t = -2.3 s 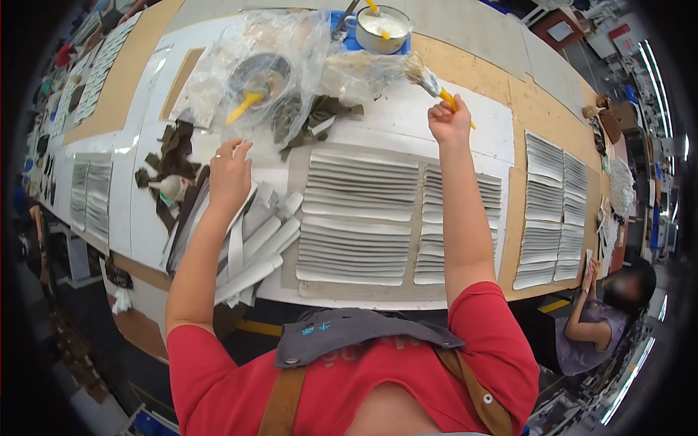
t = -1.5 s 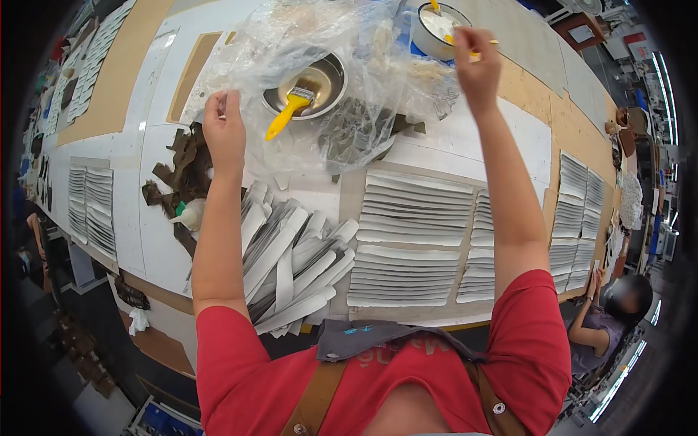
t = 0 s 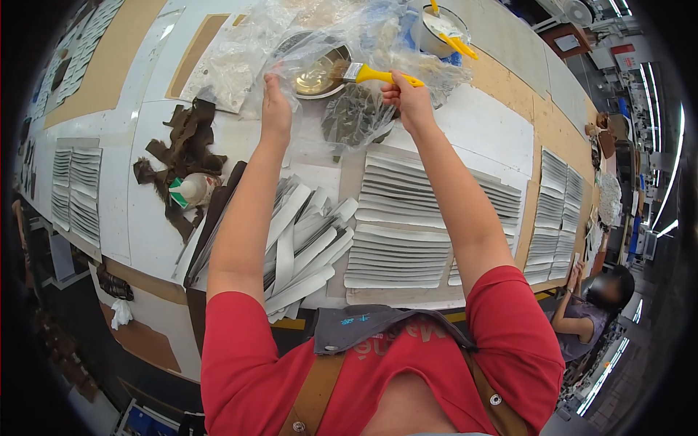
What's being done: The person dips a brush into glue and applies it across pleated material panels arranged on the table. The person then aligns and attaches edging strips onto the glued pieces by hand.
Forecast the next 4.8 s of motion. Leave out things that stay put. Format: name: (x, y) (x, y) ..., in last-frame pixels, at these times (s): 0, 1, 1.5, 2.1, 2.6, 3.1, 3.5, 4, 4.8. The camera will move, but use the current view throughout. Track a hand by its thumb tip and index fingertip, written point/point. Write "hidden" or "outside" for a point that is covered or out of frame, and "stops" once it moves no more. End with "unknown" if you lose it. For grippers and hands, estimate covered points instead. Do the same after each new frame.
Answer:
yellow-handled brush with brown bristles: (369, 73) (365, 76) (361, 79) (368, 83) (377, 78) (363, 72) (360, 68) (375, 80) (354, 83)
clear plastic sheet: (338, 71) (317, 79) (320, 75) (320, 75) (320, 75) (320, 75) (320, 75) (320, 75) (327, 71)
left hand: (269, 76)/(282, 65) (349, 125)/(343, 106) (403, 153)/(401, 132) (339, 135)/(338, 116) (401, 165)/(393, 142) (306, 313)/(298, 306) (293, 372)/(290, 374) (277, 334)/(276, 334) (295, 81)/(282, 51)
right hand: (394, 72)/(388, 73) (387, 72)/(384, 76) (368, 79)/(368, 81) (381, 86)/(377, 84) (392, 85)/(389, 87) (384, 85)/(378, 88) (383, 82)/(377, 87) (399, 89)/(391, 93) (357, 99)/(357, 95)

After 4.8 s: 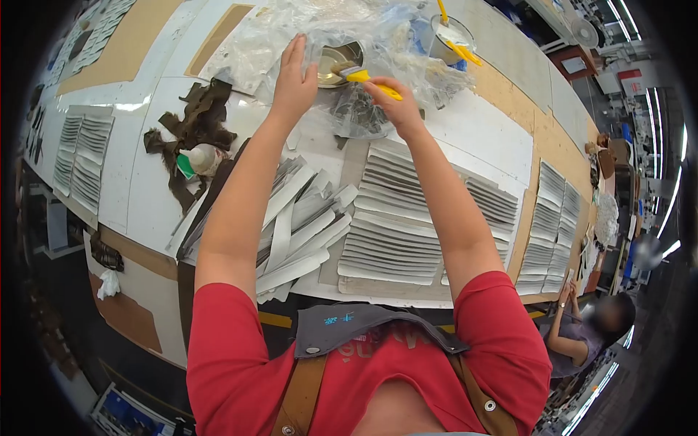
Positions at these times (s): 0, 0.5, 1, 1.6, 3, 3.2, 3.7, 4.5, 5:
yellow-handled brush with brown bristles: (364, 78) (365, 67) (376, 68) (414, 111) (581, 303) (583, 298) (585, 289) (584, 283) (583, 277)
clear plastic sheet: (340, 63) (343, 42) (344, 43) (355, 39) hidden hidden hidden hidden hidden
left hand: (312, 65)/(304, 37) (321, 76)/(313, 45) (324, 81)/(317, 49) (321, 84)/(317, 60) (561, 288)/(563, 287) (563, 306)/(566, 302) (565, 301)/(568, 293) stops
right hand: (367, 87)/(366, 85) (372, 91)/(371, 77) (386, 72)/(387, 68) (418, 106)/(413, 110) (581, 304)/(581, 305) (586, 300)/(585, 299) (591, 289)/(587, 288) (584, 284)/(583, 281) (584, 278)/(583, 275)

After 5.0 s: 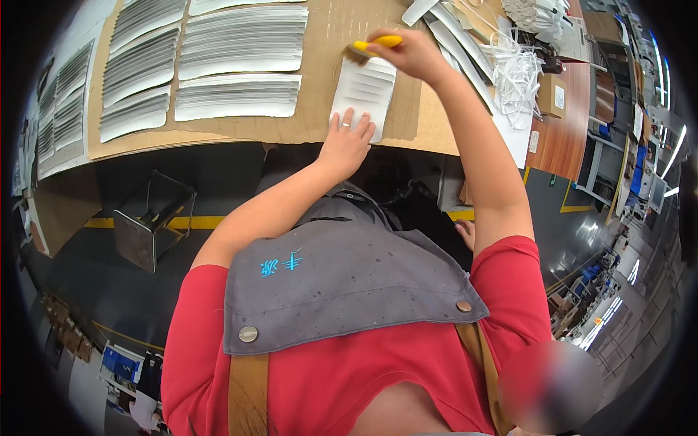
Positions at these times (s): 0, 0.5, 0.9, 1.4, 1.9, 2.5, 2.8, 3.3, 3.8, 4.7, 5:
yellow-handled brush with brown bristles: (369, 46) (413, 52) (389, 55) (360, 90) (365, 94) (392, 106) (394, 91) (403, 62) (368, 99) (401, 133) (395, 85)
left hand: (367, 146)/(370, 124) (367, 146)/(368, 122) (366, 146)/(369, 124) (367, 145)/(368, 124) (366, 146)/(368, 124) (366, 145)/(369, 123) (366, 147)/(369, 124) (365, 149)/(366, 128) (358, 156)/(362, 134) (295, 176)/(303, 169) (333, 155)/(343, 138)
right hand: (369, 48)/(370, 40) (411, 49)/(412, 46) (392, 53)/(395, 50) (362, 99)/(361, 90) (368, 103)/(369, 94) (397, 111)/(401, 104) (398, 93)/(403, 87) (400, 68)/(403, 62) (370, 103)/(375, 95) (407, 140)/(408, 134) (390, 92)/(398, 83)

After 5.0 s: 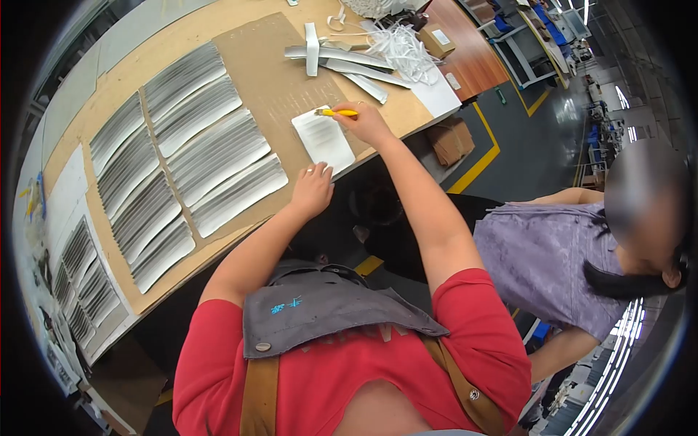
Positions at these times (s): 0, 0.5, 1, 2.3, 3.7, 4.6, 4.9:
yellow-handled brush with brown bristles: (335, 112) (337, 95) (385, 125) (327, 218) (87, 215) (50, 242) (39, 260)
left hand: (332, 185)/(330, 170) (334, 177)/(329, 167) (317, 141)/(314, 132) (217, 221)/(205, 210) (149, 302)/(150, 300) (84, 374)/(83, 367) unknown
right hand: (335, 118)/(335, 110) (335, 104)/(335, 98) (391, 125)/(391, 122) (348, 219)/(339, 221) (88, 207)/(85, 212) (47, 248)/(47, 246) (35, 264)/(36, 263)

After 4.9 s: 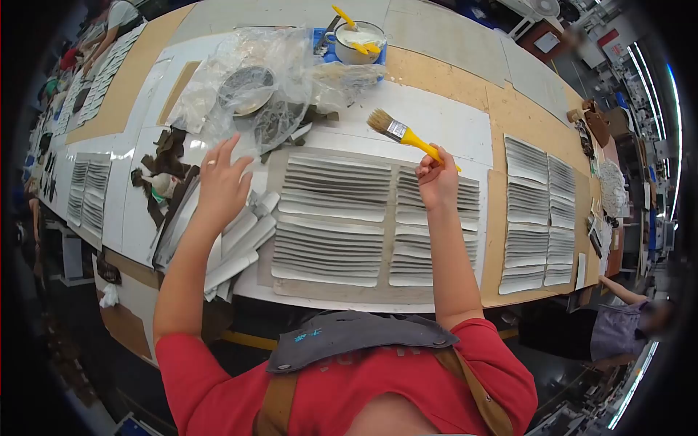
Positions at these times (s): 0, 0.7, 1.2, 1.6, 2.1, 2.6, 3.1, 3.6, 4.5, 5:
glue-crusted yellow-handled brush: (369, 48) (369, 48) (369, 48) (369, 48) (369, 48) (373, 39) (395, 37) (397, 37) (393, 45) (419, 52)
yellow-handled brush with brown bristles: (409, 137) (240, 104) (233, 111) stops
clear plastic sheet: (253, 93) (241, 78) (257, 84) (250, 88) stops
left hand: (246, 176)/(248, 157) (210, 109)/(211, 86) (228, 156)/(230, 137) (250, 164)/(242, 154) (336, 107)/(335, 96) (350, 62)/(350, 45) (352, 54)/(351, 51) stops
right hand: (441, 148)/(432, 144) (233, 117)/(233, 105) (558, 279)/(577, 285) (530, 254)/(527, 251) (456, 111)/(455, 97) (374, 42)/(372, 38) (408, 31)/(404, 36) (417, 34)/(409, 38) (405, 47)/(400, 46) (431, 56)/(427, 54)

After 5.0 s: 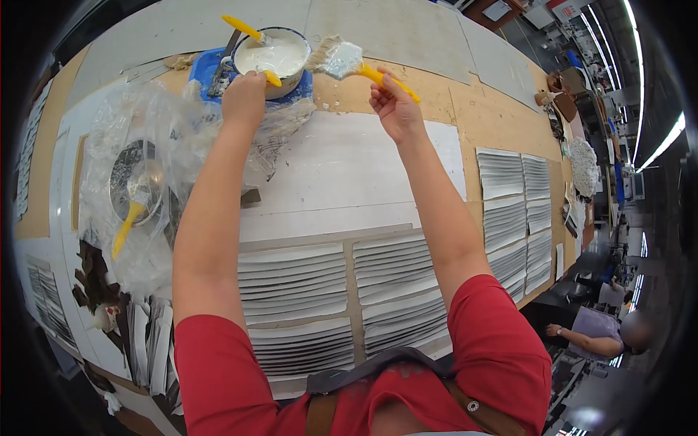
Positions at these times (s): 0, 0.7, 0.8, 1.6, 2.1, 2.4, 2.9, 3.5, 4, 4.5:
glue-crusted yellow-handled brush: (362, 69) (335, 72) (352, 77) (347, 94) (338, 80) (345, 55) (338, 72) (540, 242) (557, 290) (570, 270)
left hand: (258, 85)/(259, 85) (257, 86)/(259, 85) (258, 86)/(260, 84) (257, 86)/(260, 84) (258, 86)/(260, 84) (259, 86)/(261, 84) (268, 82)/(261, 84) (277, 124)/(276, 120) (472, 321)/(478, 322) (502, 342)/(504, 340)
right hand: (383, 76)/(375, 71) (356, 81)/(347, 73) (373, 81)/(364, 76) (353, 102)/(352, 92) (360, 80)/(350, 83) (355, 65)/(351, 59) (341, 86)/(343, 73) (548, 249)/(542, 240) (563, 296)/(559, 288) (576, 275)/(571, 268)

